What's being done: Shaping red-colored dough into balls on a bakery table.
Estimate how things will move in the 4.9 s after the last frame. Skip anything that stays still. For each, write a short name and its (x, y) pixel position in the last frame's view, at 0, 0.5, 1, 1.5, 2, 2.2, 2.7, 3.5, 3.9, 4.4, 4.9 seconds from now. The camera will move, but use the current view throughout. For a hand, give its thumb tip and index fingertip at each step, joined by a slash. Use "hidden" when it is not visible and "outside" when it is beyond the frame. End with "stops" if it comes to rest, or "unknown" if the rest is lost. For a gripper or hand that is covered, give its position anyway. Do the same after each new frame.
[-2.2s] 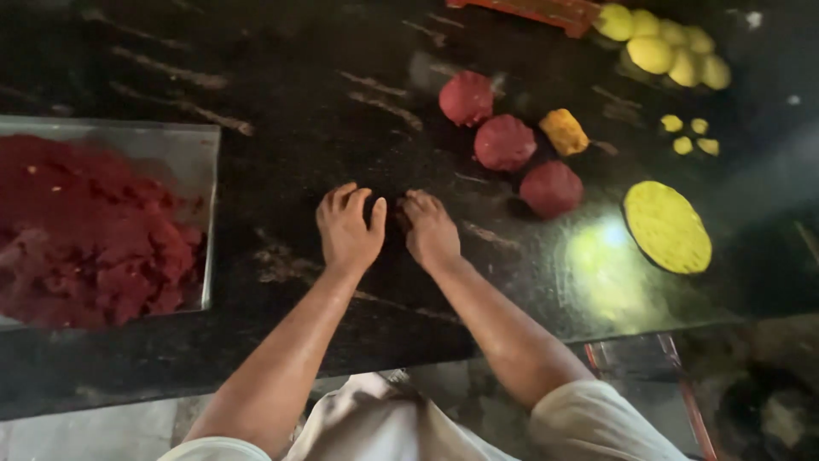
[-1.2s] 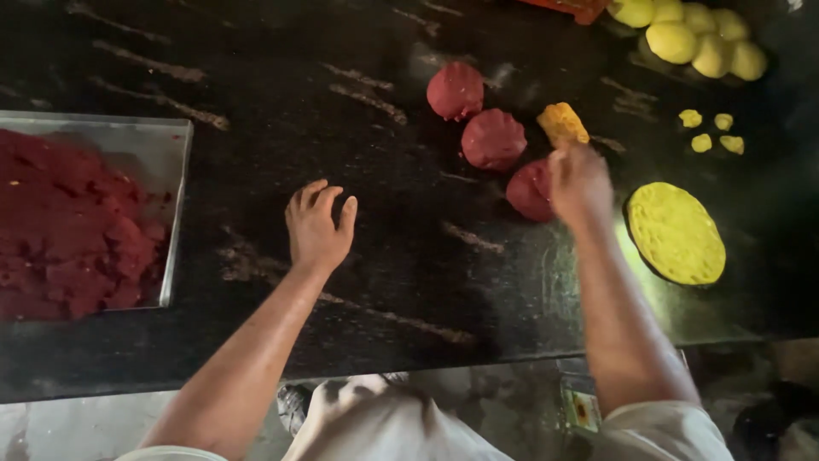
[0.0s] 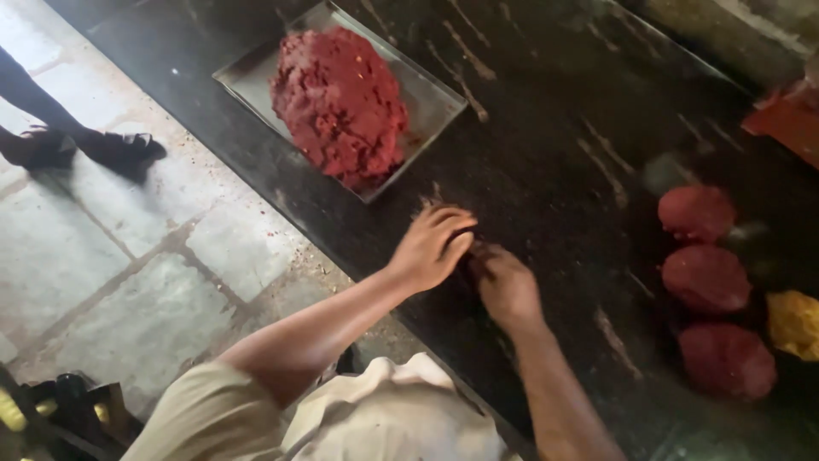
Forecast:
red dough ball: hidden hidden hidden hidden hidden hidden hidden hidden (354, 115) (560, 270) (562, 299)
small piece of red dough: hidden hidden (392, 171) (478, 178) hidden hidden hidden hidden hidden hidden hidden
left hand: (468, 236)/(469, 221) (351, 213)/(335, 174) (360, 215)/(350, 187) (349, 213)/(345, 188) (345, 210)/(337, 190) (346, 208)/(337, 184) (353, 187)/(333, 137) (373, 148)/(371, 128) (377, 110)/(386, 98) (536, 277)/(565, 229) (465, 294)/(470, 259)
right hand: (486, 269)/(477, 248) (374, 189)/(395, 155) (383, 183)/(395, 163) (494, 175)/(486, 172) (661, 295)/(724, 286) (673, 279)/(704, 281) (353, 196)/(368, 145) (404, 146)/(399, 145) (433, 111)/(399, 96) (629, 286)/(611, 260) (548, 268)/(572, 250)

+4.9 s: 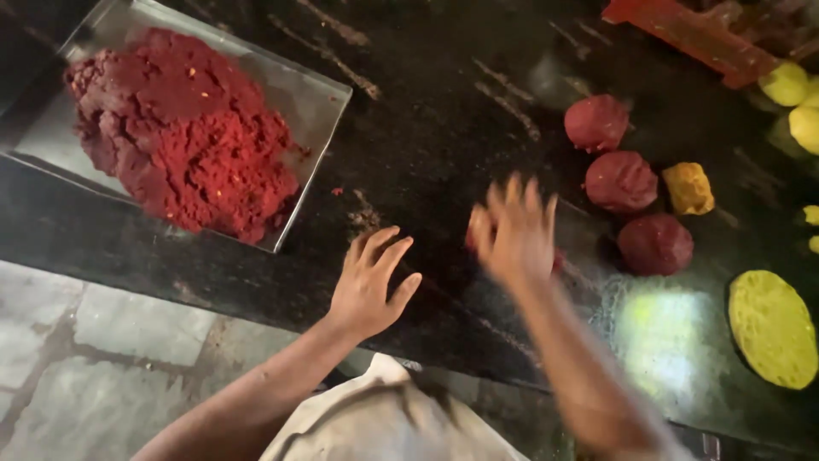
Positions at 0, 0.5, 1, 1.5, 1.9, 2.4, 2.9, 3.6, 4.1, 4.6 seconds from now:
red dough ball: (509, 246) (504, 245) (513, 269) (512, 229) (506, 246) stops
metal tray of red dough: (179, 125) (179, 125) (179, 125) (179, 125) (179, 125) (179, 125) (193, 147) (210, 138) stops
small piece of red dough: hidden hidden hidden hidden hidden (277, 206) (449, 185) hidden hidden hidden
left hand: (416, 275)/(407, 239) (413, 271)/(404, 238) (496, 250)/(493, 227) (455, 204)/(444, 164) (227, 245)/(186, 202) (240, 240)/(205, 202) (233, 236)/(190, 198) (213, 247)/(172, 209) (210, 243)/(151, 215) (215, 222)/(141, 210)
right hand: (480, 212)/(494, 185) (471, 237)/(492, 198) (548, 269)/(538, 245) (503, 240)/(525, 201) (340, 234)/(339, 191) (285, 212)/(272, 196) (503, 162)/(447, 164) (362, 210)/(362, 195) (289, 217)/(294, 202) (302, 189)/(298, 175)

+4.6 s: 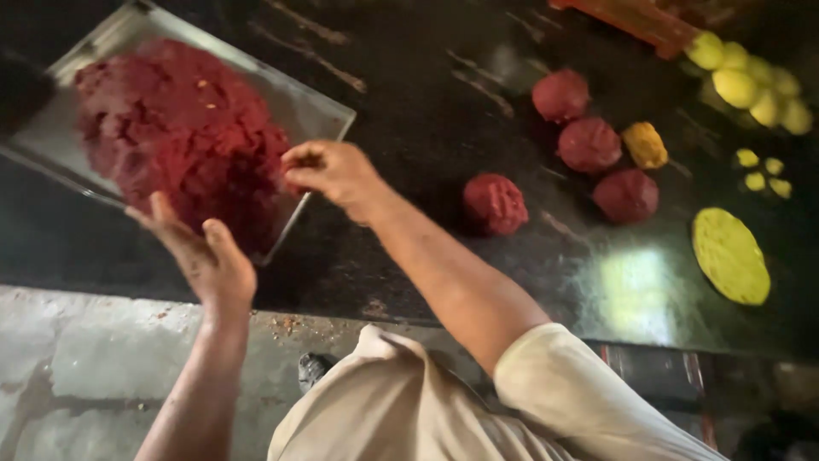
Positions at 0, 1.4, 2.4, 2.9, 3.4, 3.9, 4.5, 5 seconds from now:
red dough ball: (494, 204) (457, 132) (491, 250) (493, 152) (475, 240) (449, 220) (377, 202) (369, 195)
left hand: (210, 217)/(132, 215) (267, 236)/(251, 211) (372, 264)/(362, 230) (379, 270)/(362, 236) (430, 235)/(419, 202) (406, 217)/(419, 190) (249, 314)/(227, 265) (282, 316)/(265, 266)
right hand: (291, 177)/(284, 166) (431, 117)/(441, 106) (459, 320)/(476, 265) (486, 96)/(500, 77) (485, 295)/(486, 261) (482, 230)/(469, 182) (336, 236)/(351, 173) (348, 206)/(366, 175)

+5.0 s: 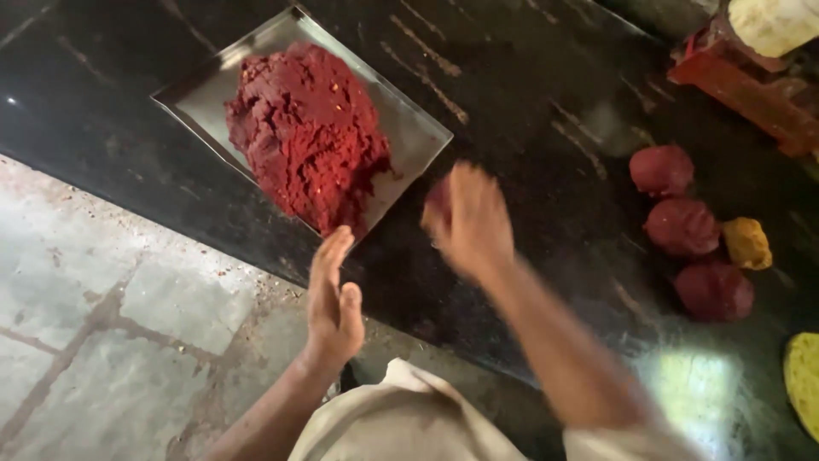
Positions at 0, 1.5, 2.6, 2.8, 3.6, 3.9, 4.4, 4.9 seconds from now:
red dough ball: (448, 205) (549, 315) (590, 278) (657, 199) (631, 242) stops
left hand: (351, 286)/(347, 238) (572, 372)/(583, 338) (624, 291)/(618, 250) (674, 238)/(693, 188) (651, 178)/(640, 158) (553, 282)/(552, 254) (327, 232)/(282, 200) (334, 248)/(278, 205)
right hand: (428, 209)/(452, 185) (687, 400)/(677, 386) (690, 389)/(685, 372) (688, 390)/(683, 374) (695, 394)/(687, 384) (681, 373)/(673, 367) (448, 262)/(441, 239) (370, 193)/(363, 174)

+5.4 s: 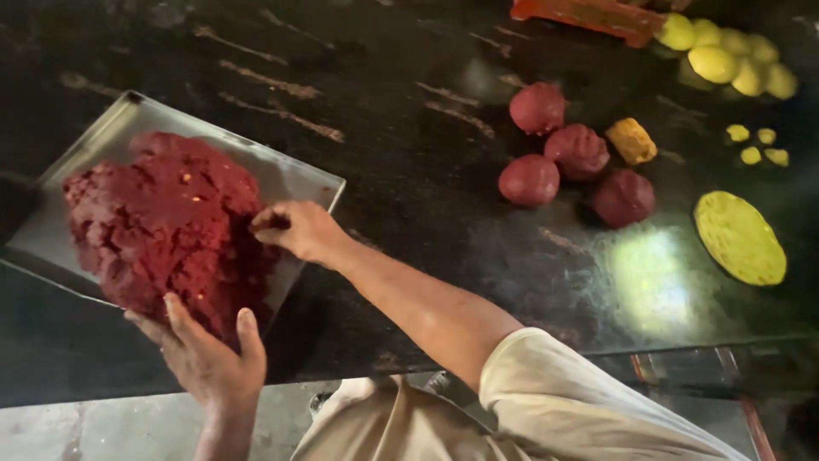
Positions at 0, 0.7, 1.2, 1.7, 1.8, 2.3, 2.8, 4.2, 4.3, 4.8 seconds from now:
small piece of red dough: (266, 225) (254, 213) (495, 153) hidden hidden hidden hidden hidden hidden hidden
left hand: (248, 310)/(169, 296) (241, 305)/(171, 289) (233, 302)/(170, 289) (233, 306)/(176, 291) (233, 304)/(176, 294) (229, 307)/(173, 298) (246, 318)/(178, 310) (247, 321)/(187, 311) (247, 322)/(184, 312) (235, 327)/(170, 318)
right hand: (261, 238)/(261, 222) (244, 227)/(246, 212) (509, 147)/(497, 137) (533, 163)/(530, 153) (563, 147)/(557, 143) (523, 151)/(516, 144) (296, 256)/(276, 238) (230, 214)/(224, 204) (226, 236)/(222, 218) (207, 241)/(209, 220)

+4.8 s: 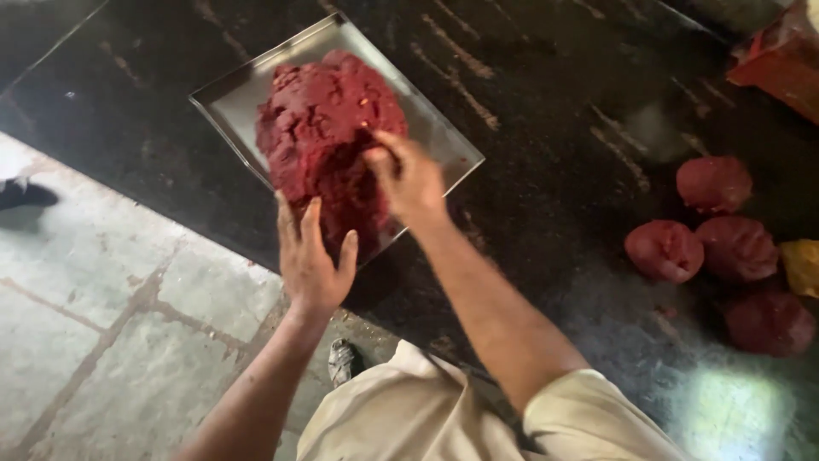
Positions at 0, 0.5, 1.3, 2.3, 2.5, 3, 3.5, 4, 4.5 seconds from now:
small lump of red dough: hidden hidden hidden (307, 242) (312, 253) (365, 249) (485, 286) (532, 283) hidden
left hand: (352, 232)/(313, 197) (356, 230)/(317, 191) (371, 228)/(340, 186) (331, 234)/(314, 232) (339, 245)/(324, 244) (364, 231)/(370, 233) (487, 276)/(474, 220) (351, 246)/(329, 212) (356, 250)/(327, 217)
right hand: (370, 151)/(379, 135) (410, 166)/(407, 157) (378, 189)/(376, 162) outside (678, 169)/(722, 157) (708, 180)/(706, 175) (505, 257)/(476, 255) (572, 237)/(521, 278) outside

